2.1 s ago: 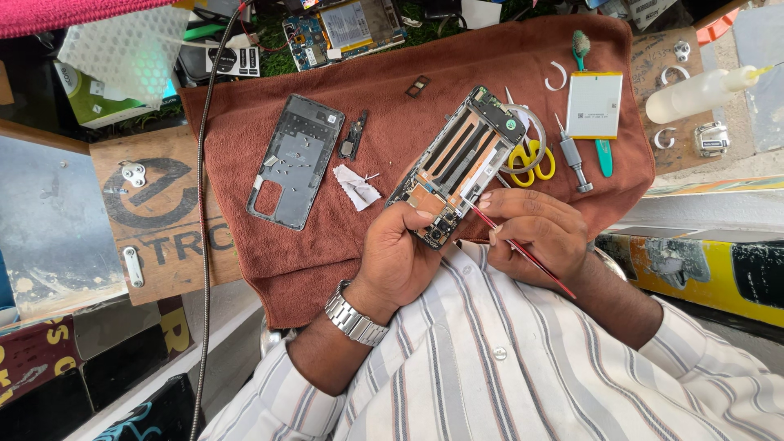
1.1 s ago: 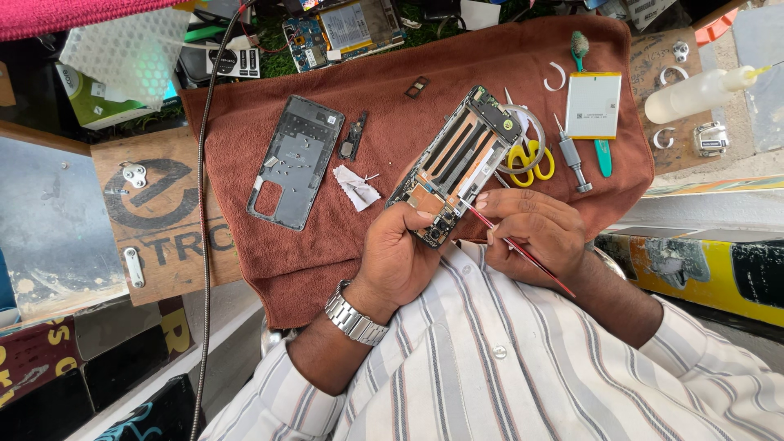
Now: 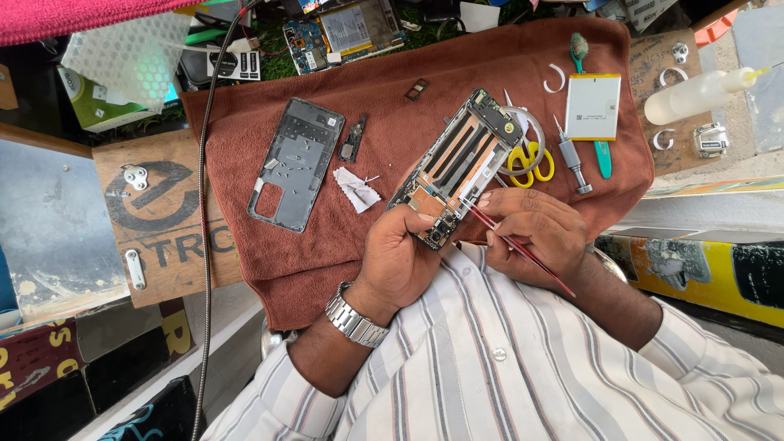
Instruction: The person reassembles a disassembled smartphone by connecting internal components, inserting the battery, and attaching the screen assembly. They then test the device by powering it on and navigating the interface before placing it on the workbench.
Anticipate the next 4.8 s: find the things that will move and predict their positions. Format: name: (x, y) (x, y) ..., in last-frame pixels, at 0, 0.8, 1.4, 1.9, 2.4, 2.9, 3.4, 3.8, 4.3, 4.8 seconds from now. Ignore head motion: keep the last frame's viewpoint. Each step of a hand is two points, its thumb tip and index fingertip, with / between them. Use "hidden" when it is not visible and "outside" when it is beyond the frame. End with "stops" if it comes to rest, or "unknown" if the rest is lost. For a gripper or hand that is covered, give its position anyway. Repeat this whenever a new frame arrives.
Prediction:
opened smartphone: (456, 168) (454, 169) (385, 146) (370, 146) (450, 185) (457, 218) stops
red tweezers: (521, 249) (582, 204) (642, 144) (535, 139) stops
white phone battery with yellow edges: (592, 107) (592, 107) (592, 107) (584, 103) (639, 68) (507, 192) (456, 232) stops
white adhesive backing strip: (478, 175) (512, 148) hidden hidden (540, 108) stops
left hand: (426, 215)/(454, 179) (428, 218)/(447, 165) (358, 185)/(366, 138) (326, 175)/(353, 141) (400, 197)/(418, 159) (426, 206)/(427, 184) (426, 213)/(428, 173) (433, 220)/(431, 176) (437, 215)/(432, 179) (435, 213)/(431, 182)
right hand: (488, 228)/(502, 225) (558, 174)/(579, 169) (612, 136)/(615, 107) (583, 105)/(628, 73) (661, 73)/(665, 52) (525, 227)/(528, 178) (474, 265)/(463, 207) (468, 268)/(459, 216) stops

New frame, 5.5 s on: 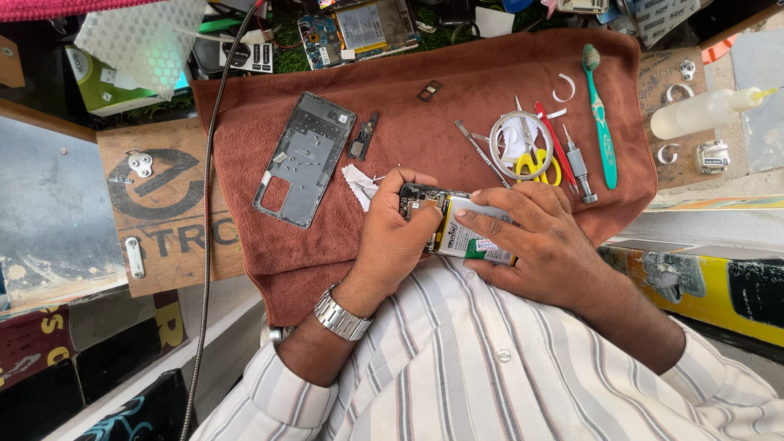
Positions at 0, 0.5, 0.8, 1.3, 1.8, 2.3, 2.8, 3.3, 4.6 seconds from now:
opened smartphone: (463, 224) (459, 221) (468, 203) (449, 190) (473, 171) (465, 173) (437, 187) (438, 187) (429, 172)
white phone battery with yellow edges: (479, 229) (475, 226) (481, 210) (454, 205) (469, 188) (462, 188) (442, 202) (442, 203) hidden
left hand: (438, 208)/(433, 186) (442, 207)/(433, 181) (423, 193)/(420, 163) (449, 208)/(437, 161) (459, 217)/(450, 183) (455, 220)/(445, 198) (426, 180)/(440, 175) (429, 185)/(441, 179) (442, 206)/(398, 151)
right hand: (473, 268)/(459, 220) (476, 248)/(479, 196) (498, 197)/(484, 189) (468, 202)/(458, 192) (480, 191)/(473, 175) (467, 211)/(466, 177) (460, 218)/(450, 199) (459, 224)/(454, 212) (461, 219)/(460, 191)

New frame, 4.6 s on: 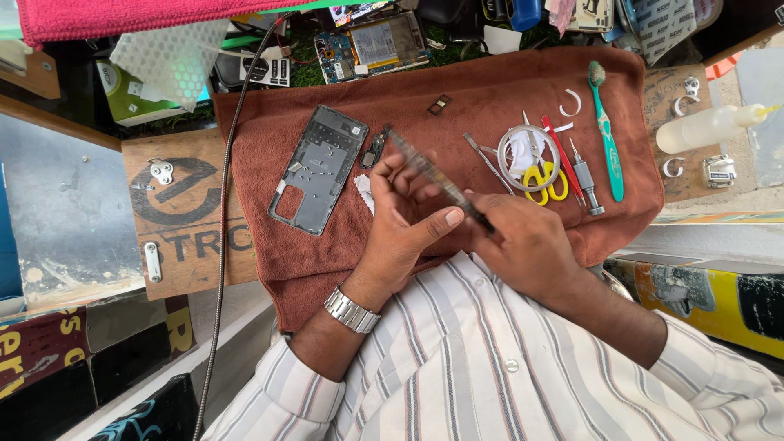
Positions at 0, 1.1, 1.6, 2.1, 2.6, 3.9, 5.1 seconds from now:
opened smartphone: (439, 180) (421, 202) stops
left hand: (452, 214)/(409, 160) (430, 177)/(428, 163) (432, 177)/(424, 157) stops
right hand: (470, 227)/(469, 199) (455, 189)/(451, 196) stops

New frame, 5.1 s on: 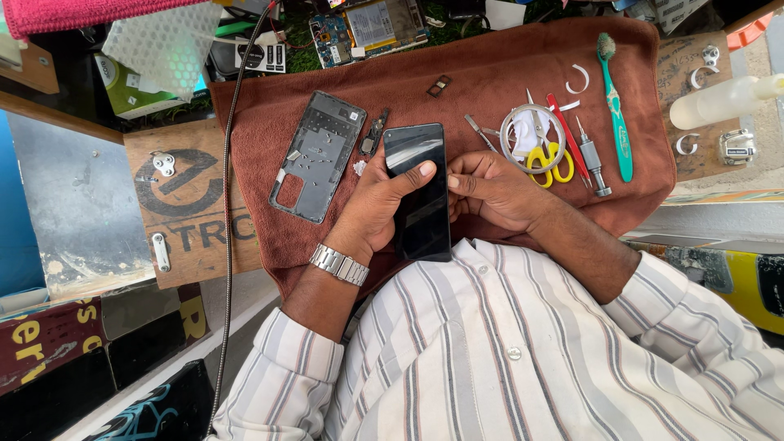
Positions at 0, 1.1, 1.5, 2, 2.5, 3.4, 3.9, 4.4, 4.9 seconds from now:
opened smartphone: (418, 192) (418, 193) (418, 193) (417, 193) (419, 187) (446, 178) (446, 178) (443, 178) (452, 167)
small white wiping cloth: (359, 167) (359, 167) (359, 167) (359, 167) (359, 167) (386, 195) (403, 161) (364, 164) (379, 173)
left hand: (430, 167)/(422, 141) (430, 167)/(420, 140) (430, 167)/(422, 141) (430, 166)/(421, 140) (422, 159)/(420, 147) (381, 196)/(368, 187) (393, 165)/(384, 166) (358, 162)/(348, 159) (372, 148)/(363, 142)
right hand: (455, 177)/(448, 185) (455, 177)/(449, 187) (454, 179)/(449, 186) (455, 178)/(448, 186) (446, 190)/(437, 175) (468, 170)/(468, 159) (466, 167)/(464, 153) (464, 168)/(463, 154) (462, 170)/(470, 138)

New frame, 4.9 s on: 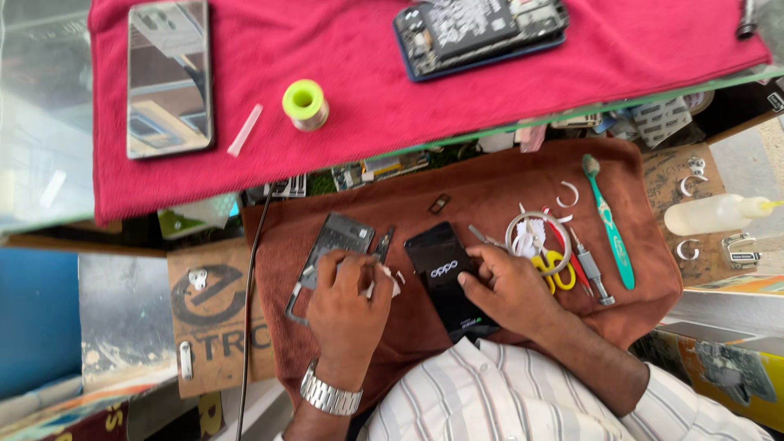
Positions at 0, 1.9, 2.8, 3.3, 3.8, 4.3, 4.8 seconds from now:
opened smartphone: (450, 282) (455, 282) (405, 263) stops
red tweezers: (571, 256) (571, 256) (571, 256) (571, 256) (571, 256) (559, 250) (591, 231)
small white wiping cloth: (387, 282) (371, 278) stops
silver phone midframe: hidden hidden (467, 276) (423, 320) (428, 332) (430, 333) (432, 336)
right hand: (463, 278)/(469, 249) (464, 281)/(468, 248) (496, 283)/(487, 283) (555, 277)/(561, 258) (553, 277)/(564, 265) (564, 279)/(577, 279) (613, 258)/(619, 269)

